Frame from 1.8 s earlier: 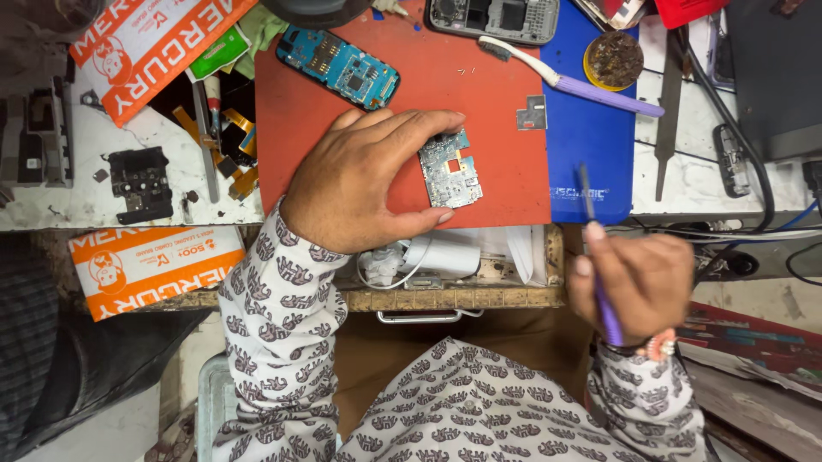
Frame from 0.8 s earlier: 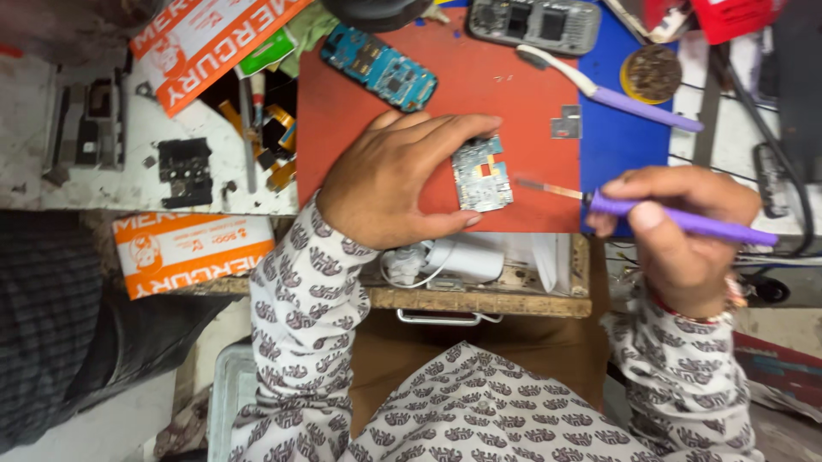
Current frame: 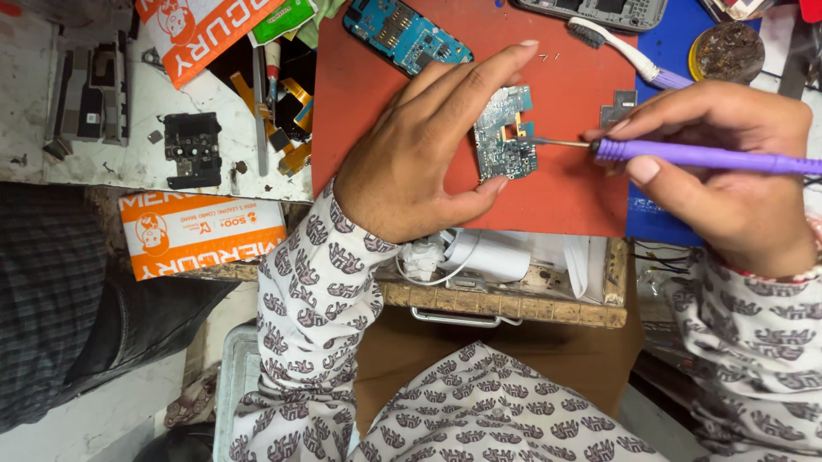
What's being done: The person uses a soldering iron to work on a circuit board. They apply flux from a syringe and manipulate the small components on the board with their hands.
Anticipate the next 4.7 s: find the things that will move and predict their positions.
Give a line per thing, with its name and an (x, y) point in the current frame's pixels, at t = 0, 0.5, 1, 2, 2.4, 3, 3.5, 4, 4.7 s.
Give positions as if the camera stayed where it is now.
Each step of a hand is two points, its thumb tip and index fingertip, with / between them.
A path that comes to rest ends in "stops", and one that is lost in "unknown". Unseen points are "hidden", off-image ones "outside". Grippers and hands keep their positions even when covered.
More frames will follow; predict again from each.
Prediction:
purple soldering iron: (674, 154) (664, 150) (662, 157) (657, 159) stops
right hand: (637, 161)/(633, 135) (627, 157)/(622, 131) (624, 158)/(618, 129) (622, 160)/(611, 137) stops

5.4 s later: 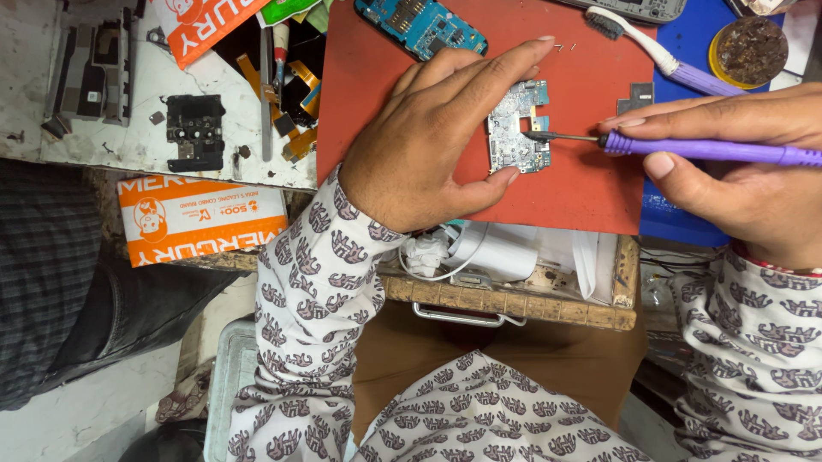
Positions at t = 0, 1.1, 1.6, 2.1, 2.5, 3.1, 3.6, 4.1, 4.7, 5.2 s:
purple soldering iron: (676, 149) (679, 148) (681, 148) (688, 140) (683, 146) (675, 148) (675, 146) (682, 146) (704, 146) (674, 162)
small circuit board with square cutout: (519, 128) (520, 128) (521, 129) (506, 128) (507, 128) (500, 132) (499, 131) (504, 138) (517, 133) (512, 135)
left hand: (505, 179)/(542, 36) (505, 179)/(542, 36) (506, 180)/(546, 39) (514, 196)/(537, 49) (501, 178)/(527, 53) (509, 178)/(520, 57) (510, 179)/(521, 53) (501, 178)/(526, 57) (513, 172)/(531, 53) (505, 174)/(537, 75)
right hand: (638, 148)/(629, 119) (646, 152)/(632, 125) (649, 150)/(637, 124) (662, 147)/(652, 120) (667, 148)/(643, 125) (649, 152)/(632, 124) (648, 152)/(633, 119) (661, 156)/(644, 122) (682, 157)/(654, 122) (660, 176)/(633, 142)

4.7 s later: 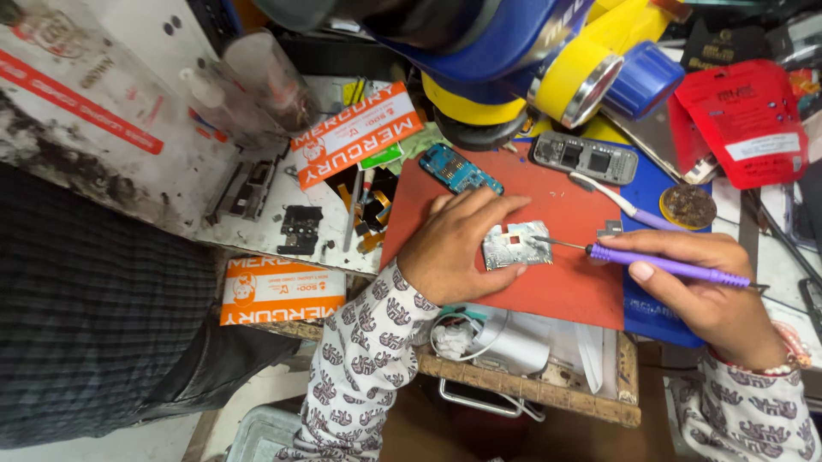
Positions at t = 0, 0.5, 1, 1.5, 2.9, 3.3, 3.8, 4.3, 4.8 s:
purple soldering iron: (643, 261) (629, 271) (627, 266) stops
left hand: (516, 271)/(522, 200) (511, 273)/(527, 212) (510, 273)/(525, 215) (509, 274)/(523, 217) unknown
right hand: (631, 267)/(610, 244) (621, 281)/(599, 257) (616, 273)/(596, 249) (611, 272)/(593, 250) stops

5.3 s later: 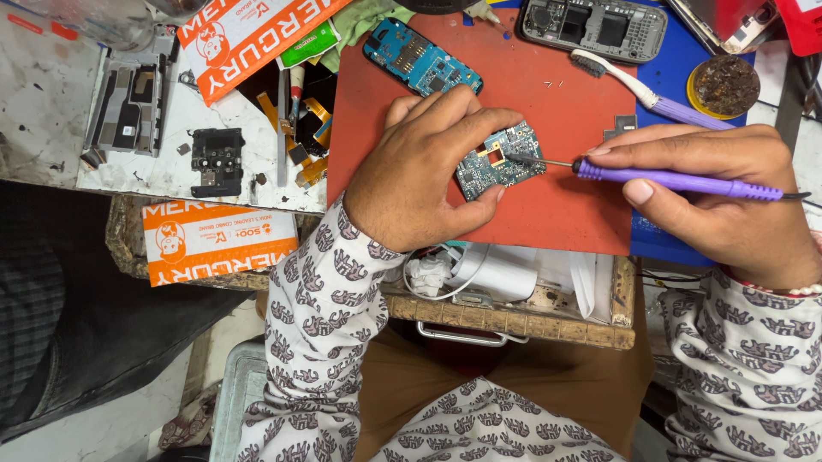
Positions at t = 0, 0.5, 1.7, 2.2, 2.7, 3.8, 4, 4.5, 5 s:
purple soldering iron: (645, 178) (645, 178) (648, 180) (650, 182) (651, 181) (658, 180) (659, 181) (653, 183) (661, 182)

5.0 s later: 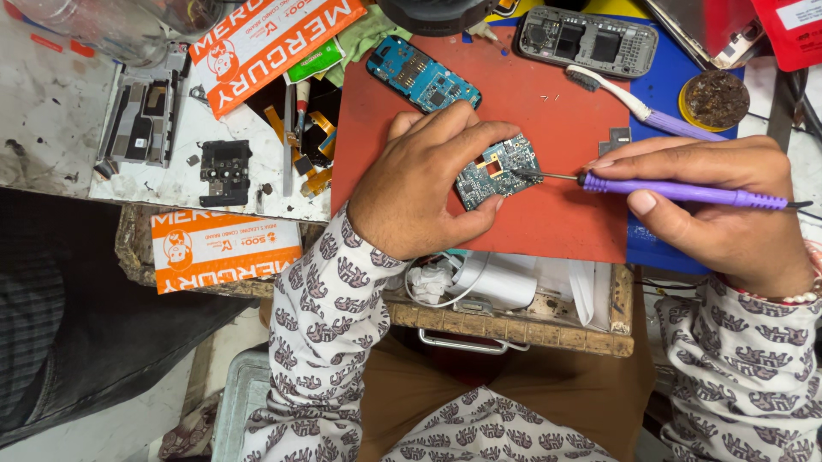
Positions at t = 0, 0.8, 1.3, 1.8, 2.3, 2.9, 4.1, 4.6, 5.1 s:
purple soldering iron: (650, 189) (653, 188) (660, 185) (665, 185) (672, 185) stops
left hand: (492, 208)/(512, 133) (492, 208)/(511, 133) (493, 210)/(512, 133) (492, 209)/(510, 132) (489, 206)/(513, 132) (476, 198)/(520, 129) stops
right hand: (627, 195)/(612, 168) (629, 193)/(615, 165) (638, 188)/(625, 162) (648, 191)/(630, 163) (662, 190)/(635, 159) (657, 187)/(635, 168) (654, 183)/(634, 163) stops

